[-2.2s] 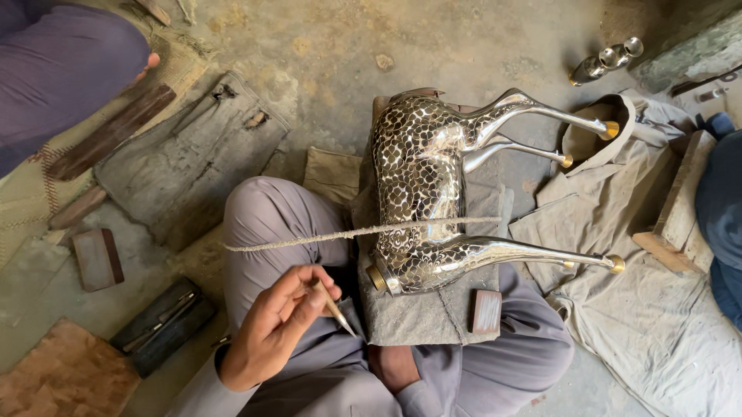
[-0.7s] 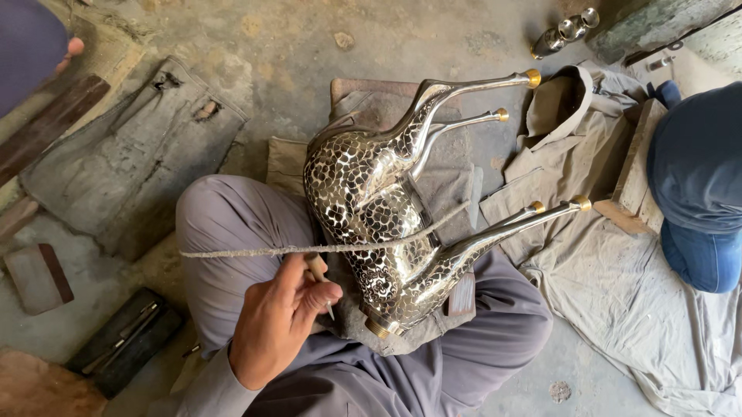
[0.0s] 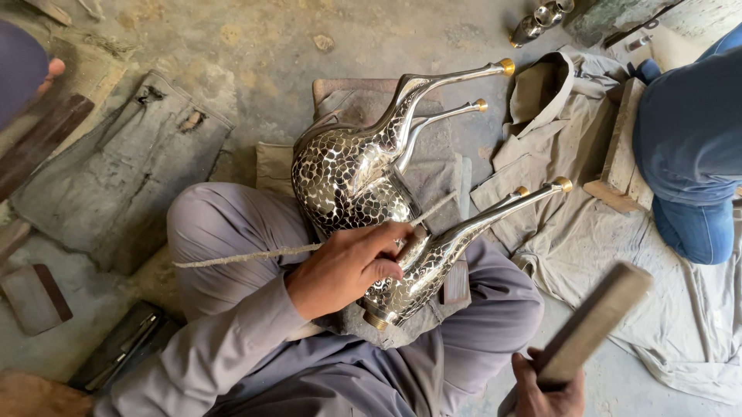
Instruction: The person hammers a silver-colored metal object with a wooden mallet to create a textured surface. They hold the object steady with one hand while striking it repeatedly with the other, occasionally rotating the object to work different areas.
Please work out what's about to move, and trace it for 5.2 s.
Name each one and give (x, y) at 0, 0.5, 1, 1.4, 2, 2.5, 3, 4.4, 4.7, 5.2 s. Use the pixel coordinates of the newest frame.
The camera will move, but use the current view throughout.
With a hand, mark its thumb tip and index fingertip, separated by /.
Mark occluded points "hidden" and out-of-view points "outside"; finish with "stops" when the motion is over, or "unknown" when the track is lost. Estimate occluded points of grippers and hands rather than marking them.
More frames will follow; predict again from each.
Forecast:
small metal chisel: (402, 247) (416, 269) (418, 275) (423, 274) (425, 273) (425, 275) (424, 275) (429, 296) (430, 310) (432, 307)
wooden mallet stick: (574, 345) (541, 314) (563, 326) (526, 321) (573, 330) (581, 330) (534, 335) (524, 360) (501, 356) (533, 384)
left hand: (408, 271)/(417, 231) (403, 279)/(435, 258) (404, 286)/(419, 271) (406, 281)/(426, 268) (406, 282)/(425, 268) (399, 277)/(430, 265) (398, 283)/(425, 267) (415, 307)/(438, 294) (406, 310)/(427, 300) (408, 311)/(427, 300)
right hand: (518, 354)/(540, 350) (514, 320)/(545, 314) (529, 324)/(557, 318) (534, 334)/(546, 315) (520, 331)/(545, 317) (514, 333)/(539, 317) (511, 339)/(536, 326) (472, 390)/(493, 376) (477, 388)/(511, 372) (490, 382)/(512, 380)

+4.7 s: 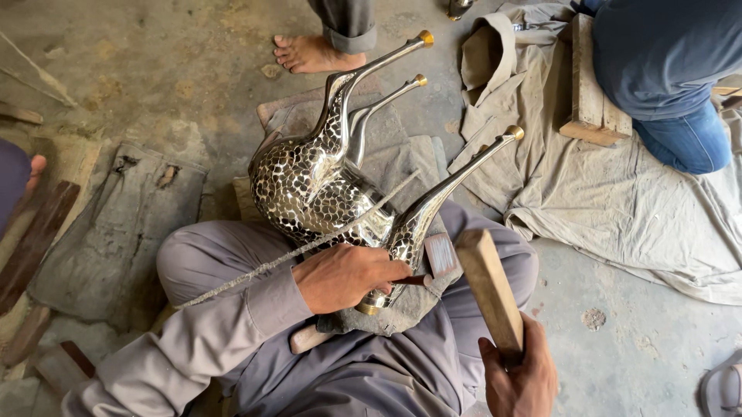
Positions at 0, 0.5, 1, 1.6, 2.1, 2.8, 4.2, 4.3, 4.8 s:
small metal chisel: (409, 280) (410, 277) (413, 276) (413, 277) (413, 280) (406, 292) (405, 261) stops
wooden mallet stick: (499, 308) (531, 325) (523, 321) (551, 330) (498, 330) (489, 339) (556, 277) (501, 288) (502, 288)
left hand: (387, 287)/(403, 272) (388, 287)/(403, 272) (390, 288)/(406, 271) (390, 286)/(409, 271) (385, 284)/(409, 273) (380, 281)/(408, 281) (392, 276)/(406, 256) stops
right hand: (483, 345)/(512, 321) (490, 335)/(511, 327) (493, 336)/(514, 321) (491, 340)/(509, 328) (495, 346)/(508, 329) (496, 352)/(504, 335) (498, 302)/(510, 288) (508, 306)/(514, 287) (509, 310)/(516, 292)

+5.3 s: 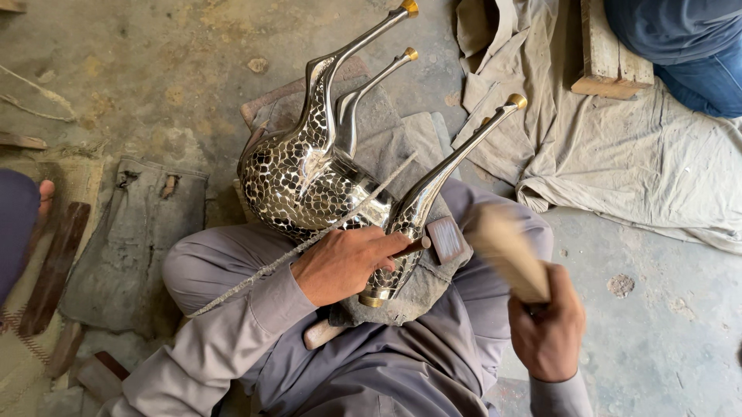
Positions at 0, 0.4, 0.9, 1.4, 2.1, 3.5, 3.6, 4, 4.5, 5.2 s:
small metal chisel: (408, 248) (406, 250) (401, 249) (403, 254) (384, 229) (386, 228) (385, 228) (387, 228) (381, 234) (395, 238)
wooden mallet stick: (518, 266) (503, 279) (501, 282) (511, 275) (538, 228) (497, 214) (493, 232) (497, 212) (490, 243) (514, 229)
left hand: (393, 264)/(409, 243) (392, 265)/(410, 243) (392, 265)/(406, 244) (384, 265)/(402, 248) (386, 249)/(385, 225) (384, 250)/(384, 226) (385, 249)/(384, 227) (384, 251)/(384, 230) (386, 251)/(379, 237) (380, 252)/(390, 235)
right hand: (517, 291)/(530, 270) (518, 305)/(519, 284) (514, 308)/(519, 283) (501, 296)/(514, 281) (493, 282)/(520, 262) (496, 254)/(509, 220) (509, 248)/(507, 215) (493, 258)/(513, 221) (507, 262)/(504, 228) (495, 257)/(519, 243)

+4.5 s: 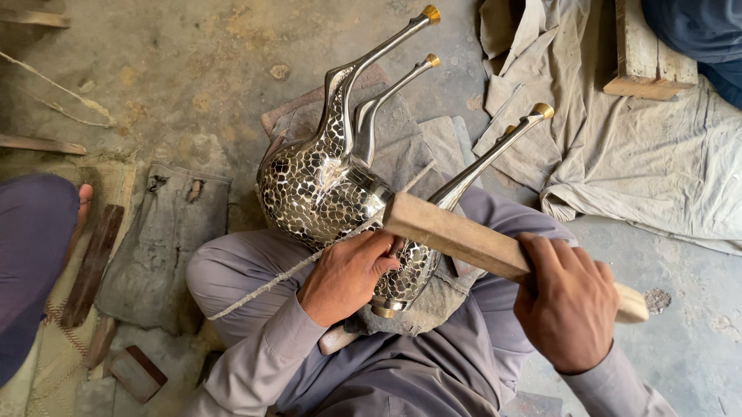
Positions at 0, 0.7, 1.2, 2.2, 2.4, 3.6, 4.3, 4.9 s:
small metal chisel: (397, 244) (411, 249) (286, 287) (355, 240) (358, 243) (400, 265) stops
wooden mallet stick: (510, 257) (535, 243) (586, 297) (474, 187) (463, 216) (569, 240) (534, 246) (542, 251)
left hand: (401, 262)/(394, 248) (395, 263)/(405, 246) (308, 300)/(297, 288) (373, 245)/(362, 247) (374, 248)/(364, 250) (406, 284)/(395, 262) (407, 283)/(397, 260) (407, 284)/(402, 260)
right hand: (528, 277)/(524, 242) (514, 272)/(541, 259) (540, 325)/(561, 310) (519, 220)/(505, 174) (501, 218)/(465, 192) (555, 244)/(530, 211) (540, 262)/(527, 221) (538, 264)/(542, 225)

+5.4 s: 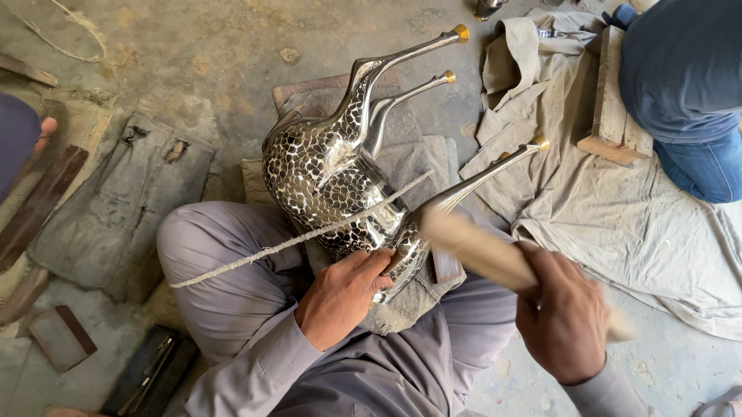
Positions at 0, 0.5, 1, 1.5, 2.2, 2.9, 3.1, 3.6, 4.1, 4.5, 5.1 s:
small metal chisel: (393, 259) (394, 263) (376, 251) (369, 251) (402, 266) (398, 269) (398, 269) (399, 269) (400, 268) (386, 251) (387, 250)
wooden mallet stick: (519, 272) (527, 286) (541, 275) (557, 271) (548, 256) (492, 287) (486, 288) (470, 294) (487, 284) (472, 275) (488, 231)
left hand: (388, 280)/(389, 258) (386, 277)/(393, 256) (384, 267)/(376, 250) (381, 264)/(371, 258) (390, 279)/(402, 256) (384, 280)/(402, 258) (380, 279)/(400, 262) (382, 279)/(398, 262) (383, 282)/(401, 259) (391, 266)/(389, 251) (389, 268)/(392, 243)
right hand: (514, 286)/(519, 252) (525, 295)/(528, 253) (533, 273)/(521, 240) (540, 270)/(531, 239) (475, 297)/(494, 297) (474, 317)/(502, 312) (470, 312)/(494, 311) (467, 315)/(494, 301) (472, 317)/(494, 297) (476, 305)/(498, 286) (482, 270)/(498, 244)

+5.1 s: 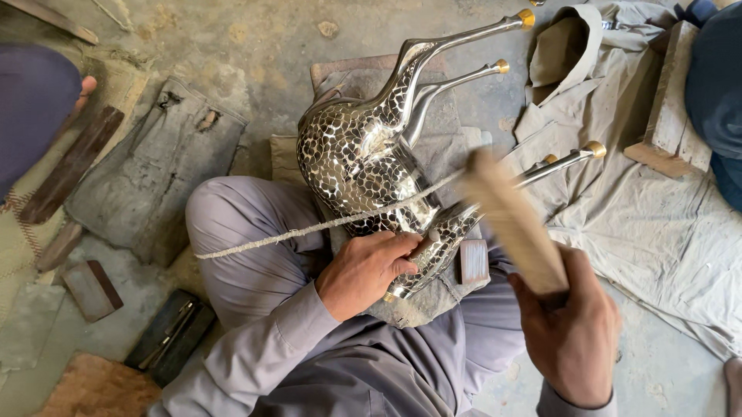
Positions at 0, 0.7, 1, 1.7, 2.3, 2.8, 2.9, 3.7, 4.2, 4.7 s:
small metal chisel: (417, 248) (345, 232) (346, 246) (350, 252) (350, 278) (351, 278) (351, 270) (354, 262) (356, 257) hidden
wooden mallet stick: (530, 241) (524, 234) (461, 207) (379, 215) (429, 232) (426, 234) (440, 228) (428, 235) (460, 230) (462, 239)
left hand: (417, 267)/(423, 241) (365, 256)/(353, 246) (367, 254)/(356, 246) (368, 257)/(361, 249) (377, 265)/(363, 252) (376, 263)/(359, 245) (374, 264)/(365, 250) (374, 267)/(364, 246) (374, 260)/(373, 249) (375, 263)/(372, 255)
right hand: (518, 282)/(539, 256) (505, 297)/(542, 268) (502, 266)/(506, 189) (454, 234)/(419, 178) (474, 221)/(436, 181) (492, 240)/(461, 197) (483, 227)/(448, 186) (489, 230)/(465, 193) (491, 224)/(475, 198) (508, 254)/(489, 208)

